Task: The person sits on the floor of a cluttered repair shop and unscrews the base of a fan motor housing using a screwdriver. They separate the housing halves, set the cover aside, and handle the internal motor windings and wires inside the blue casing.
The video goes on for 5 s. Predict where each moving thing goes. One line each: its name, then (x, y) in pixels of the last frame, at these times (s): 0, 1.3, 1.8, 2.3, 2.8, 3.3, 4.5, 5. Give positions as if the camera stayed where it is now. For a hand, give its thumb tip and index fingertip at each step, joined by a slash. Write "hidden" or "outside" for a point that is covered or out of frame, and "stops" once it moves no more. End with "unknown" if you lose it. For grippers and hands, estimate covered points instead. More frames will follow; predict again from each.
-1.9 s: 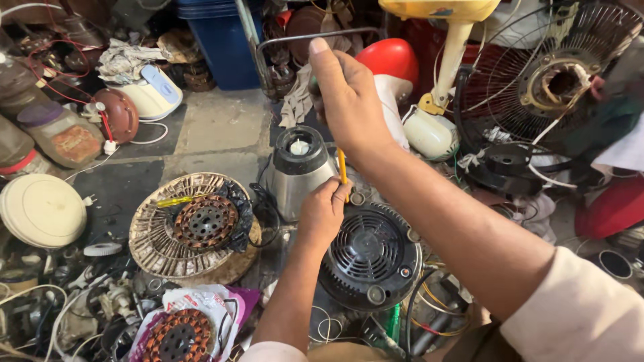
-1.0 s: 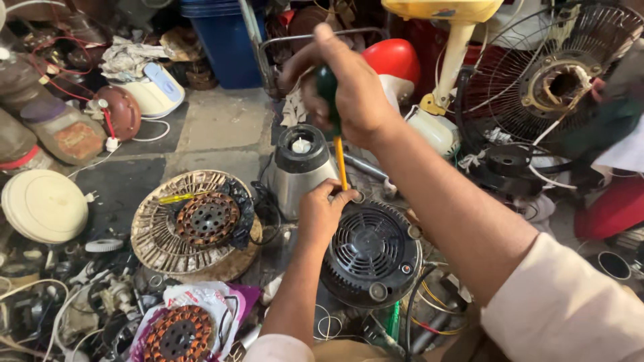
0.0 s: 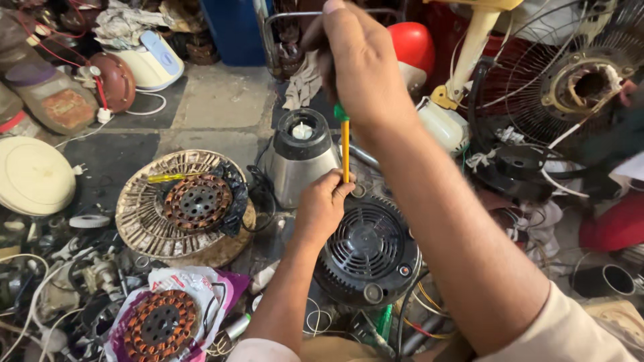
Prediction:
green-handled screwdriver with yellow shaft: (344, 119) (349, 118) (356, 122) (354, 115) (428, 57) (563, 151) (480, 142) (459, 140)
left hand: (354, 183)/(349, 176) (313, 176)/(309, 160) (314, 177)/(311, 163) (315, 179)/(316, 167) (334, 194)/(340, 172) (344, 202)/(328, 188) (317, 229)/(305, 223) (371, 223)/(360, 197)
right hand: outside/(310, 48) (343, 167)/(339, 152) (344, 167)/(342, 155) (344, 160)/(342, 144) (389, 118)/(388, 95) (495, 199)/(500, 179) (441, 183)/(449, 165) (430, 186)/(431, 172)

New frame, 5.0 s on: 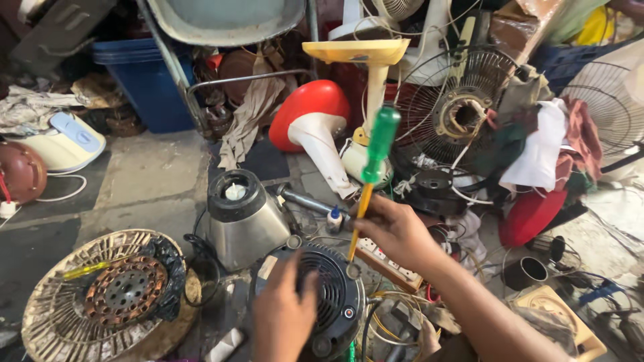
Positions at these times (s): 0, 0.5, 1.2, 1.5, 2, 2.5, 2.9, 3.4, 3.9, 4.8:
green-handled screwdriver with yellow shaft: (369, 183) (359, 188) (356, 196) (354, 194) (358, 191) (355, 202) (350, 196) (358, 193) (355, 209) (348, 201)
left hand: (310, 273)/(296, 249) (352, 255)/(346, 250) (352, 257)/(346, 248) (357, 247)/(357, 236) (359, 245)/(357, 237) (356, 246)/(355, 239) (356, 242)/(347, 236) (352, 244)/(350, 236) (355, 248)/(348, 240) (353, 243)/(347, 237)
right hand: (354, 228)/(353, 214) (344, 235)/(339, 224) (354, 88)/(356, 149) (350, 102)/(347, 160) (364, 101)/(342, 133) (344, 120)/(333, 174) (354, 101)/(327, 150) (356, 103)/(331, 135) (352, 113)/(335, 174) (358, 130)/(322, 166)

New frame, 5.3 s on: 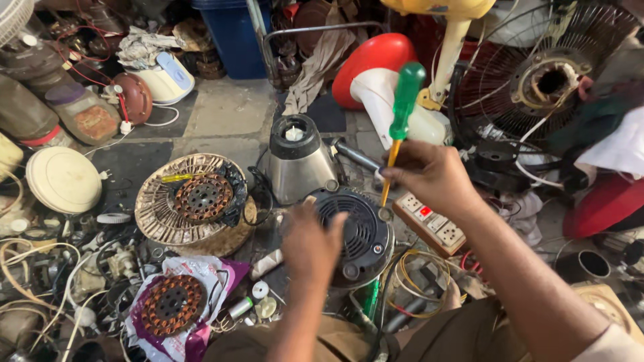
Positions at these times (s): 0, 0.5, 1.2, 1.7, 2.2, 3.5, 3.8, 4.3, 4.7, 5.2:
green-handled screwdriver with yellow shaft: (397, 139) (408, 130) (378, 125) (371, 73) (441, 197) (418, 248) (419, 253) stops
black vented base cover: (348, 233) (347, 234) (340, 234) (309, 209) (274, 229) (268, 234) (266, 234) (269, 230) (267, 231) (268, 236)
left hand: (347, 214)/(316, 203) (306, 223)/(297, 241) (297, 221)/(289, 236) (255, 196)/(247, 213) (242, 227)/(234, 242) (269, 260)/(269, 257) (268, 258)/(267, 264) (255, 237)/(263, 251) (239, 234)/(248, 258) (239, 236)/(244, 271)
right hand: (388, 173)/(388, 159) (393, 174)/(393, 159) (376, 168)/(374, 153) (388, 93)/(405, 66) (442, 211)/(448, 199) (435, 265)/(429, 250) (432, 264)/(430, 254) (424, 261)/(427, 246) stops

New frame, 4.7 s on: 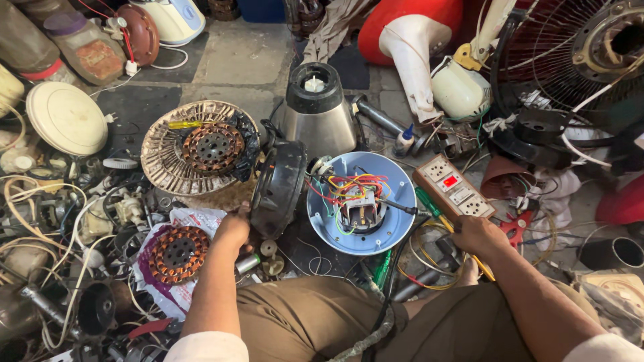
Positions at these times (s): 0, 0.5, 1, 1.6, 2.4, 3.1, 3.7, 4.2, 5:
black vented base cover: (279, 189) (279, 194) (279, 199) (283, 203) (281, 195) stops
left hand: (249, 189)/(258, 215) (249, 191)/(253, 228) (257, 202)/(259, 236) (260, 207)/(250, 232) (352, 195)/(336, 196) (342, 177)/(331, 180) (348, 187)/(333, 185) (339, 191)/(330, 178) (294, 236)/(291, 223)
right hand: (443, 233)/(447, 217) (441, 233)/(446, 219) (439, 231)/(445, 216) (453, 195)/(457, 190) (364, 187)/(372, 170) (365, 172)/(374, 168) (362, 172)/(375, 172) (392, 187)/(395, 182) (394, 257)/(376, 260)

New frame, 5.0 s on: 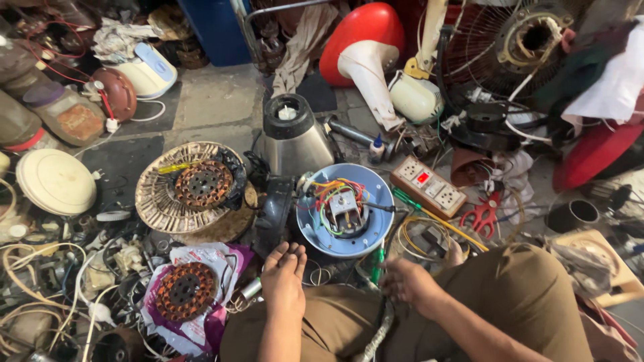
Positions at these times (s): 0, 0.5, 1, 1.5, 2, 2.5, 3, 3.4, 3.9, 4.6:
black vented base cover: (275, 213) (275, 213) (271, 206) (315, 173) (369, 151) (349, 168) (318, 181) (280, 198) (282, 204) (287, 221)
blue motor housing with wires: (344, 210) (344, 210) (345, 210) (374, 212) (401, 196) (387, 211) (386, 203) (362, 211) (357, 211) (353, 213)
left hand: (292, 251)/(287, 240) (303, 262)/(307, 248) (289, 247)/(244, 222) (315, 202)/(281, 199) (367, 185)/(332, 174) (345, 189)/(316, 184) (340, 203)/(300, 198) (316, 210)/(274, 210) (316, 215)/(277, 224) (312, 224)/(278, 228)
right hand: (385, 253)/(371, 260) (390, 237)/(388, 232) (371, 231)/(371, 218) (407, 232)/(384, 231) (425, 227)/(393, 227) (411, 229)/(385, 237) (405, 222)/(391, 227) (384, 242)/(381, 238) (386, 224)/(380, 224) (421, 240)/(413, 240)

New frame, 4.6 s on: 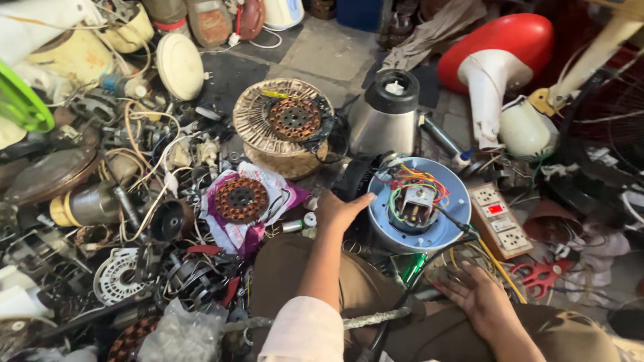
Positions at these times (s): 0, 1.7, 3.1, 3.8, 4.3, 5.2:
black vented base cover: (355, 181) (359, 197) stops
left hand: (374, 195)/(339, 186) (346, 263)/(348, 256) (356, 272)/(356, 264) (372, 272)/(377, 273) (355, 263)/(355, 260) (368, 257)/(368, 259)

